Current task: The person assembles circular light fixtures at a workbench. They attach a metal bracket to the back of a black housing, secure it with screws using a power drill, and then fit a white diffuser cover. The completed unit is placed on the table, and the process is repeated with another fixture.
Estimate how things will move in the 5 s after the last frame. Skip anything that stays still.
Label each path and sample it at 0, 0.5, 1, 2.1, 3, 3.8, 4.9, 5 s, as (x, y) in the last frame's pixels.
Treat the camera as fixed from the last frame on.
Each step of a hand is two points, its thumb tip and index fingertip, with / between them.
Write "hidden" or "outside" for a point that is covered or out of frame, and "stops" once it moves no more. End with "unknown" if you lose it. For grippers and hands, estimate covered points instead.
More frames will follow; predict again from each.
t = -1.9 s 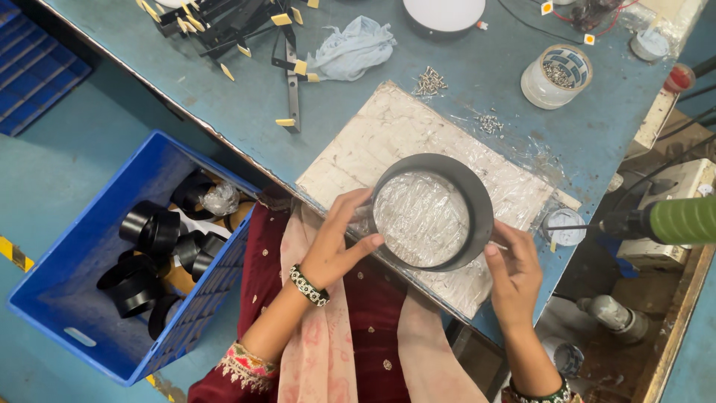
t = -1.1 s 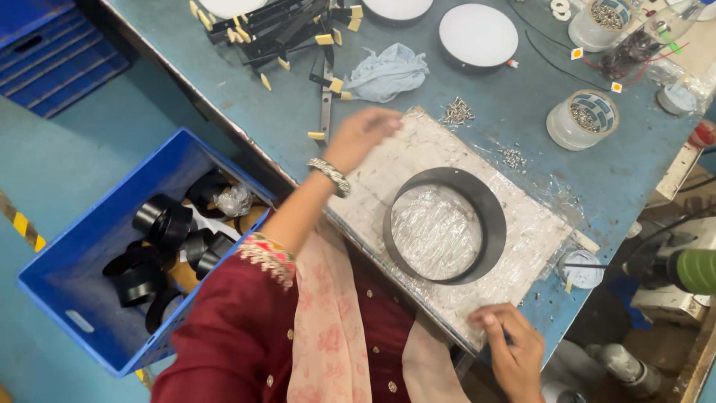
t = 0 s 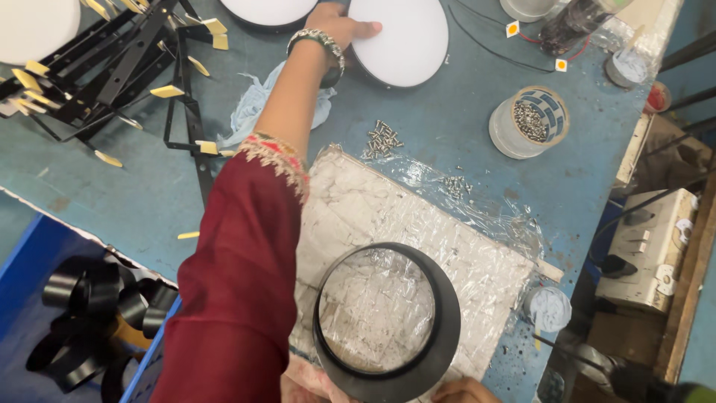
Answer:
black ring housing: (386, 322) (386, 322) (386, 322) (380, 291) (379, 305) (377, 330) stops
round white light panel with black ribbed back: (398, 36) (399, 306) outside (376, 296) (380, 300) (372, 329) stops
black metal bracket with holes: (173, 118) (173, 118) (173, 118) (173, 118) (173, 118) (173, 118) (180, 75) (193, 79)
black metal bracket with yellow tips: (201, 170) (201, 170) (201, 170) (201, 170) (201, 170) (201, 170) (206, 176) (213, 181)
left hand: (389, 27)/(364, 14) (338, 295)/(372, 289) outside (317, 275)/(326, 238) (315, 277)/(325, 240) (262, 267)/(265, 234) (216, 144)/(205, 119) (221, 151)/(215, 126)
right hand: (437, 402)/outside (487, 383)/(450, 348) (431, 398)/(430, 364) (397, 299)/(409, 285) (418, 280)/(376, 280) (461, 371)/(460, 350) (452, 346)/(445, 338) (451, 346)/(444, 338)

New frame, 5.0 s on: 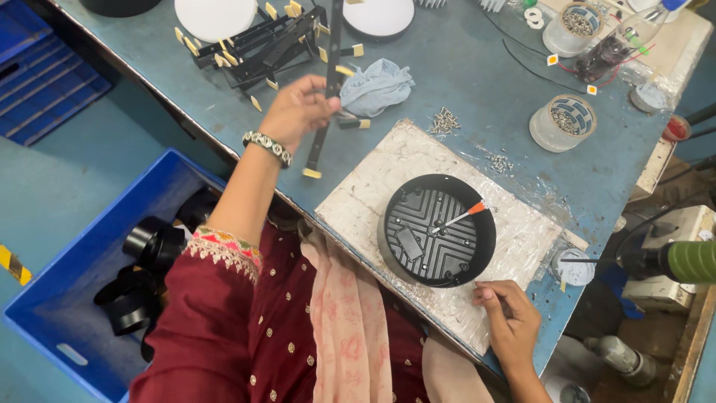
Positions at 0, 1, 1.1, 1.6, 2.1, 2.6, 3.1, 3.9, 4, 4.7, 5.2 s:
black metal bracket with holes: (335, 50) (454, 215) (452, 217) (442, 221) (432, 220) (431, 221) (436, 222) (439, 225) stops
black metal bracket with yellow tips: (321, 129) (310, 154) stops
left hand: (339, 100)/(336, 86) (436, 278)/(428, 256) (436, 280)/(430, 247) (426, 294)/(429, 243) (415, 295)/(418, 243) (420, 290)/(420, 240) (419, 288)/(425, 240) (422, 285)/(433, 242) (413, 270)/(422, 230) (440, 182)/(440, 175) (440, 185)/(438, 179)
right hand: (485, 291)/(479, 287) (453, 226)/(489, 159) (450, 226)/(482, 158) (440, 224)/(460, 160) (434, 221)/(452, 165) (430, 221)/(450, 169) (439, 229)/(445, 181) (436, 228)/(440, 180) (442, 229)/(449, 184) (425, 291)/(430, 281) (423, 294)/(436, 286)

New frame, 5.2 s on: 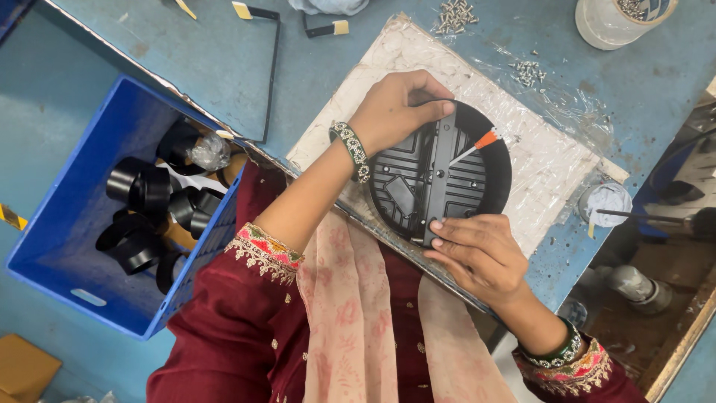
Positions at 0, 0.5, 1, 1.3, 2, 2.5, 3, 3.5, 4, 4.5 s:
black ring housing: (439, 174) (437, 172) (436, 173) (436, 170) (441, 213) (447, 225) (429, 232) (424, 226) stops
black metal bracket with holes: (440, 171) (440, 170) (440, 168) (440, 166) (444, 180) (447, 189) (436, 183) (419, 178) (414, 180) (412, 179)
left hand: (447, 110)/(445, 100) (448, 107)/(444, 98) (452, 105)/(441, 95) (452, 102)/(437, 88) (424, 238)/(420, 211) (438, 248)/(439, 212) (438, 300)/(456, 213) (417, 264)/(426, 195) (422, 267)/(434, 204) (424, 262)/(439, 202)
right hand: (424, 251)/(439, 244) (425, 247)/(442, 244) (425, 245)/(442, 242) (423, 246)/(439, 240) (487, 216)/(494, 210) (496, 217)/(493, 199) (486, 242)/(475, 218) (518, 135)/(519, 123) (460, 27)/(446, 5) (461, 29)/(467, 23)

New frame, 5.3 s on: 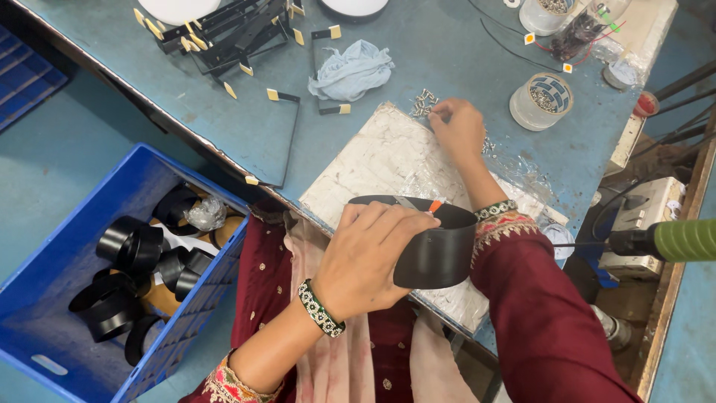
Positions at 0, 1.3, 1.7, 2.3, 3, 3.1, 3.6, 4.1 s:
green electric screwdriver: (667, 241) (667, 241) (667, 241) (691, 279) (676, 265) (675, 264) (662, 255) (642, 244)
small silver screw: (433, 114) (459, 211) (454, 215) (461, 220) (462, 219) (461, 219) (464, 215) (465, 213)
left hand: (422, 271)/(431, 219) (453, 265)/(454, 205) (437, 266)/(453, 209) (439, 260)/(459, 214) (441, 259)/(462, 213) (440, 259)/(462, 212) (447, 260)/(465, 200) (444, 266)/(466, 194)
right hand: (428, 108)/(433, 104) (456, 221)/(458, 218) (714, 240)/outside (681, 302)/(700, 302) (695, 297)/(697, 297) (697, 296)/(697, 296) (712, 283)/(700, 286) outside/(698, 271)

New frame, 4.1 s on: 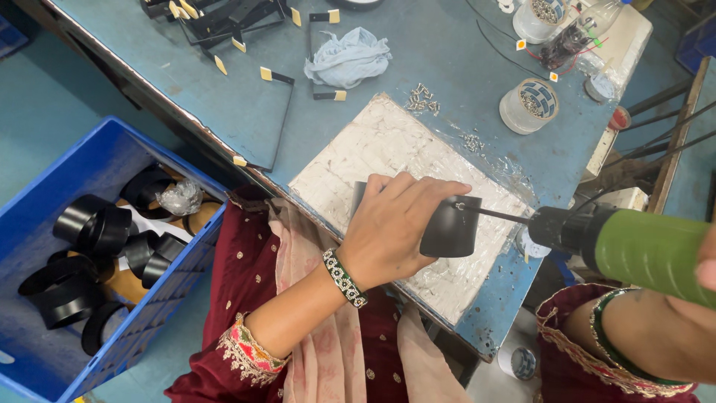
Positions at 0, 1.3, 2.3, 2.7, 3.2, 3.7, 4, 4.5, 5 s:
black ring housing: (418, 222) (420, 222) (404, 215) (387, 255) (387, 254) (394, 253) stops
small silver screw: hidden hidden hidden hidden hidden hidden hidden (448, 124) (439, 261)
left hand: (435, 257)/(464, 185) (439, 248)/(462, 195) (320, 227)/(332, 165) (390, 295)/(385, 203) (397, 311)/(405, 225) (392, 303)/(404, 242) (397, 308)/(413, 249) (402, 300)/(413, 240) (408, 299)/(424, 238)
right hand: (686, 268)/(666, 270) (697, 298)/(709, 257) (425, 295)/(476, 209) (392, 300)/(435, 231) (396, 335)/(448, 216) (446, 149)/(448, 142) (444, 117)/(444, 113) (457, 101)/(464, 101) (455, 262)/(452, 253)

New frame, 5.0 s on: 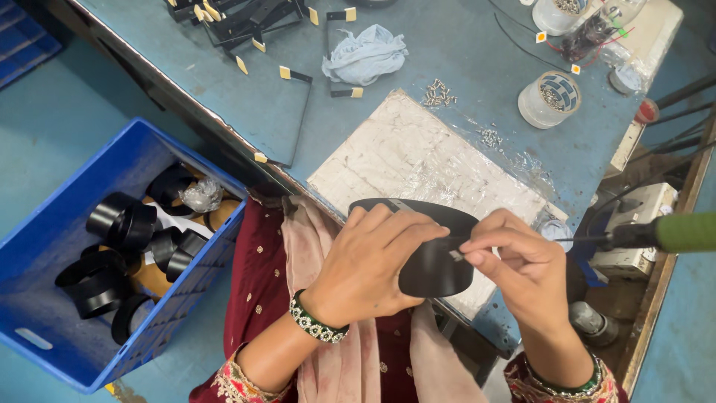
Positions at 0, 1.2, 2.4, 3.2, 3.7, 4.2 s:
black metal bracket with holes: (404, 207) hidden (421, 204) (403, 212) (399, 207) hidden
small silver screw: hidden hidden hidden hidden (448, 101) (454, 233)
left hand: (425, 292)/(442, 231) (414, 292)/(436, 225) (415, 278)/(422, 214) (417, 302)/(430, 237) (422, 296)/(428, 228) (433, 283)/(438, 218)
right hand: (472, 256)/(469, 247) (399, 379)/(393, 361) (489, 377)/(475, 360) (441, 101)/(454, 99) (447, 93)/(452, 95) (460, 231)/(468, 224)

